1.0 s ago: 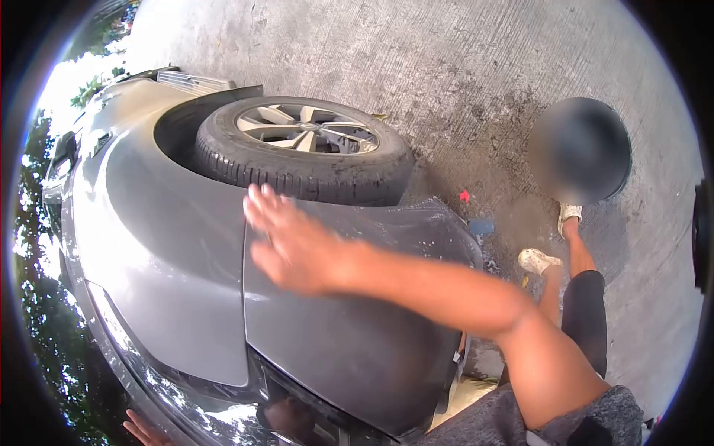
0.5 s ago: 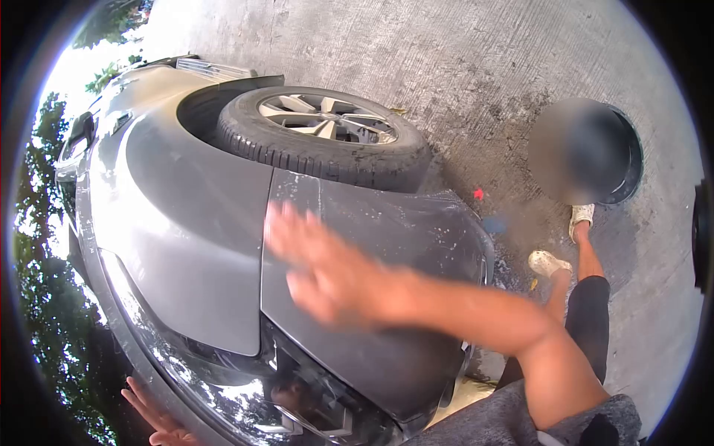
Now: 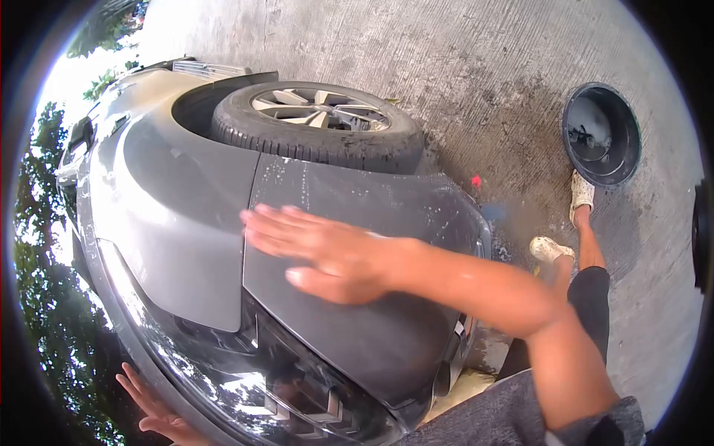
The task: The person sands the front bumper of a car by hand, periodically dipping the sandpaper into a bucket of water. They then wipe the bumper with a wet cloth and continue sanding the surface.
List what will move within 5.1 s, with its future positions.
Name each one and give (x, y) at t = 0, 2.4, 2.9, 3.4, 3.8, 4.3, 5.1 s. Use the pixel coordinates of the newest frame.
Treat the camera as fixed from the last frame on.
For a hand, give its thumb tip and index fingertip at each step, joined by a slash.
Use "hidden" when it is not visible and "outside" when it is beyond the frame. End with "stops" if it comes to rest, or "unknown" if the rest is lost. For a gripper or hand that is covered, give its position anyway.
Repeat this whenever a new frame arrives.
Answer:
blue-gray sandpaper sheet: hidden hidden hidden hidden (447, 302) (369, 253) (608, 153)

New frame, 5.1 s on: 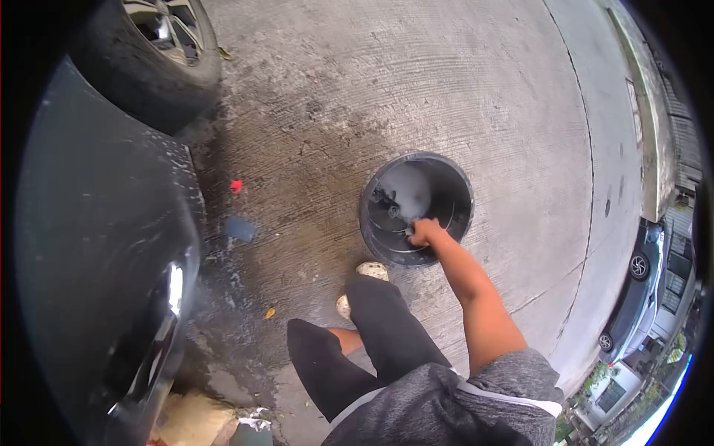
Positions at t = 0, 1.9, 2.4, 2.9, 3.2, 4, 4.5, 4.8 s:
right hand: (411, 237)/(414, 223) (410, 199)/(414, 192) (427, 177)/(424, 171) unknown

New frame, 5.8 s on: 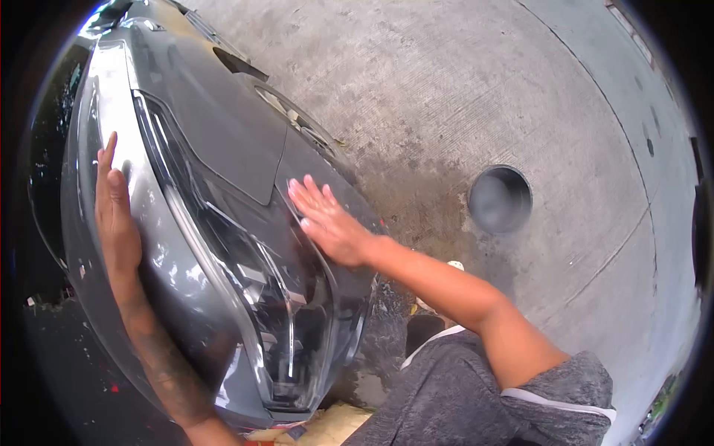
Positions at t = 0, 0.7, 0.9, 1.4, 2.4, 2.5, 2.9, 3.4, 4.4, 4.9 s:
left hand: (111, 164)/(114, 128) (115, 160)/(115, 127) (113, 159)/(115, 129) (114, 158)/(116, 128) (110, 155)/(115, 126) (110, 157)/(116, 128) (111, 153)/(114, 124) (105, 158)/(116, 128) (105, 145)/(115, 121) (98, 144)/(110, 118)
right hand: (311, 232)/(298, 195) (308, 245)/(296, 204) (297, 222)/(290, 185) (297, 211)/(288, 177) (288, 202)/(289, 168) (283, 195)/(286, 161) (307, 221)/(299, 184) (335, 238)/(312, 203) (356, 316)/(350, 275) (341, 330)/(344, 293)

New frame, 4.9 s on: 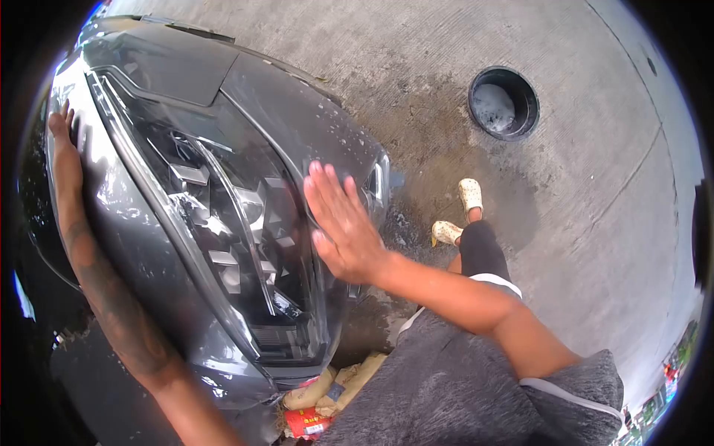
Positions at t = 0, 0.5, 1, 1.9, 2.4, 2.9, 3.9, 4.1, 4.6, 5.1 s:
right hand: (324, 243)/(314, 189) (326, 238)/(320, 184) (331, 216)/(339, 162) (336, 178)/(325, 142) (337, 186)/(324, 146) (318, 155)/(297, 120) (296, 137)/(273, 106) (331, 172)/(312, 134) (348, 174)/(336, 144) (350, 209)/(344, 167)

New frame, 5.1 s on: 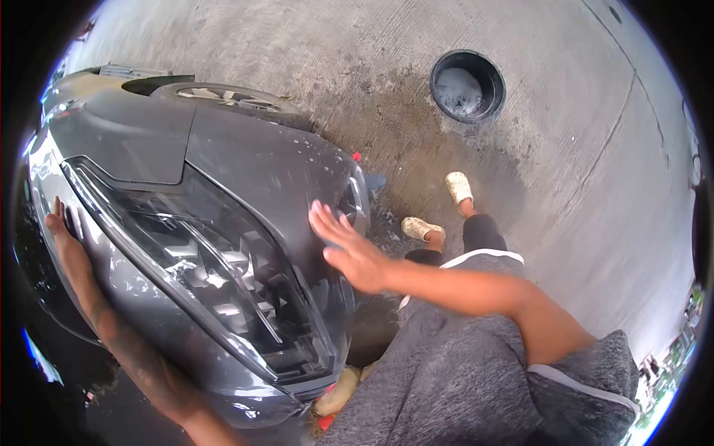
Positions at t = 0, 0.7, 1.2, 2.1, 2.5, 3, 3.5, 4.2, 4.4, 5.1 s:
left hand: (46, 215)/(55, 194) (60, 221)/(53, 193) (55, 203)/(59, 188) (63, 188)/(65, 178) (65, 202)/(64, 186) (57, 192)/(65, 175) (53, 187)/(66, 170) (48, 182)/(68, 170) (47, 187)/(67, 175) (42, 175)/(66, 166)
right hand: (324, 243)/(312, 204) (299, 281)/(290, 239) (300, 263)/(293, 218) (296, 200)/(290, 176) (304, 209)/(287, 184) (262, 177)/(241, 156) (229, 172)/(207, 147) (206, 144)/(201, 121) (202, 132)/(197, 111) (208, 121)/(206, 106)

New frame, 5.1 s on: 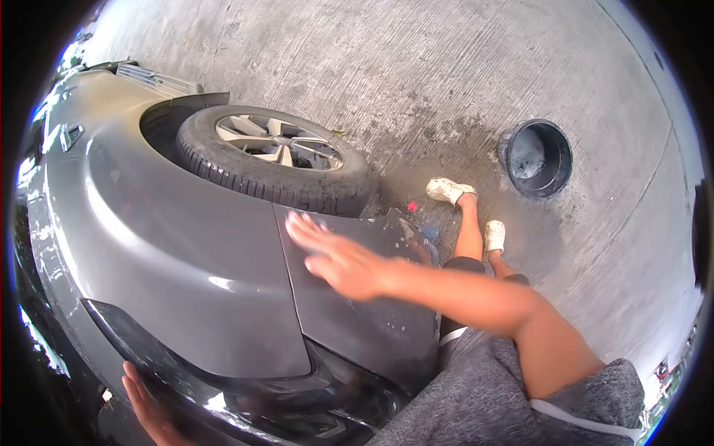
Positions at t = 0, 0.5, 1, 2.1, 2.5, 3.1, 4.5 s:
blue-gray sandpaper sheet: hidden hidden (308, 254) (345, 255) (317, 218) hidden hidden
left hand: outside/(124, 370) outside/(123, 380) outside/(121, 373) outside/(123, 379) outside/(120, 370) (189, 433)/(140, 357) (175, 413)/(134, 354)
right hand: (306, 250)/(289, 211) (305, 274)/(285, 228) (311, 299)/(290, 248) (360, 265)/(324, 230) (346, 243)/(311, 217) (354, 249)/(315, 226) (349, 242)/(326, 212)

